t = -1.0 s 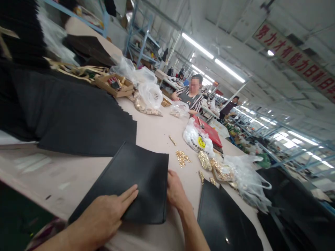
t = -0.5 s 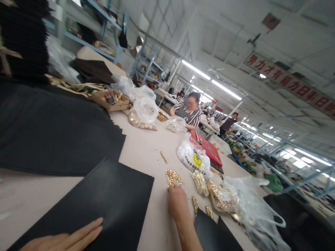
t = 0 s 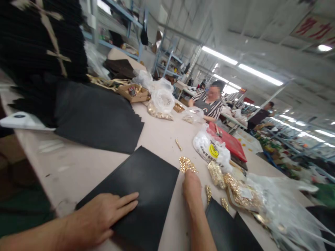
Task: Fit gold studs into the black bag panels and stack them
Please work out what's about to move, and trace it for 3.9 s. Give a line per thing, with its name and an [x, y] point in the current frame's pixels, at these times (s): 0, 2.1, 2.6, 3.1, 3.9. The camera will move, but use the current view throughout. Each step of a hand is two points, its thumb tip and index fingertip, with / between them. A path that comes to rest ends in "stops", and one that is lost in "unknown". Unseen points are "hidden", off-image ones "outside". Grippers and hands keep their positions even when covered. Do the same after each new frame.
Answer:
black bag panel: [137, 199] [152, 191] [187, 205] [227, 232] [227, 232]
black bag panel: [102, 124] [102, 124] [102, 124] [102, 124] [97, 130]
gold stud: hidden [138, 200] [168, 234] hidden hidden
right hand: [192, 179]/[186, 176] [158, 193]/[161, 186] [193, 221]/[196, 210] [146, 226]/[154, 212] [110, 139]/[110, 141]

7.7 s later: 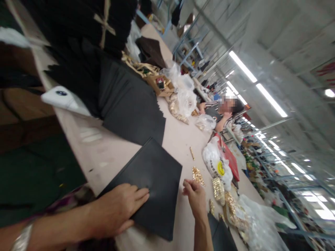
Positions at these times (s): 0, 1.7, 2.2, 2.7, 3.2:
black bag panel: [147, 188] [144, 183] [181, 231] outside outside
gold stud: hidden [145, 193] [175, 231] hidden hidden
right hand: [185, 184]/[181, 187] [151, 192]/[155, 189] [209, 234]/[208, 218] outside/[202, 247] [146, 225]/[142, 215]

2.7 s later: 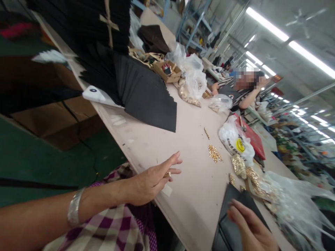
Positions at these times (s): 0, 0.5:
right hand: [218, 206]/[219, 198] [169, 175]/[165, 169]

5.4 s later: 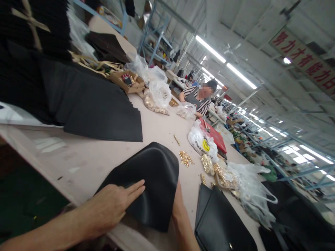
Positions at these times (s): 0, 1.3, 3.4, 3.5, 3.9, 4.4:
black bag panel: [144, 185] [131, 180] [206, 216] stops
gold stud: hidden [148, 190] [233, 249] stops
left hand: [115, 207]/[145, 188] [132, 222]/[141, 196] [132, 222]/[144, 181] [133, 227]/[143, 181] [115, 223]/[129, 174] [86, 178]/[101, 158]
right hand: [169, 174]/[169, 168] [144, 188]/[142, 193] unknown

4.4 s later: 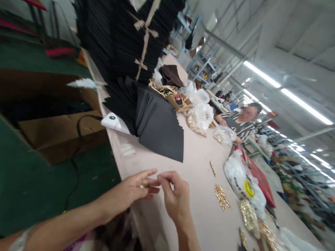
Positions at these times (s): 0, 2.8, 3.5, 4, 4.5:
black bag panel: [163, 135] [174, 215] [172, 213] [175, 212] [172, 211]
gold stud: hidden hidden hidden [176, 218] [168, 222]
left hand: [153, 192]/[159, 171] [153, 231]/[178, 223] [152, 246]/[175, 228] outside/[170, 234] outside/[172, 235]
right hand: [163, 178]/[159, 181] [207, 217]/[205, 212] [230, 212]/[228, 211] [179, 221]/[178, 223] [174, 220]/[173, 224]

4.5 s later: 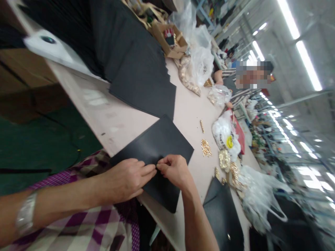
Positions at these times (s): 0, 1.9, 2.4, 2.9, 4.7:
black bag panel: [157, 159] [236, 230] stops
black bag panel: [144, 85] [144, 85] [144, 85] [144, 85] [138, 156]
gold stud: [157, 166] hidden [233, 234] hidden hidden
left hand: [142, 188]/[156, 175] [150, 189]/[170, 160] unknown
right hand: [159, 165]/[158, 168] [156, 193]/[150, 184] unknown

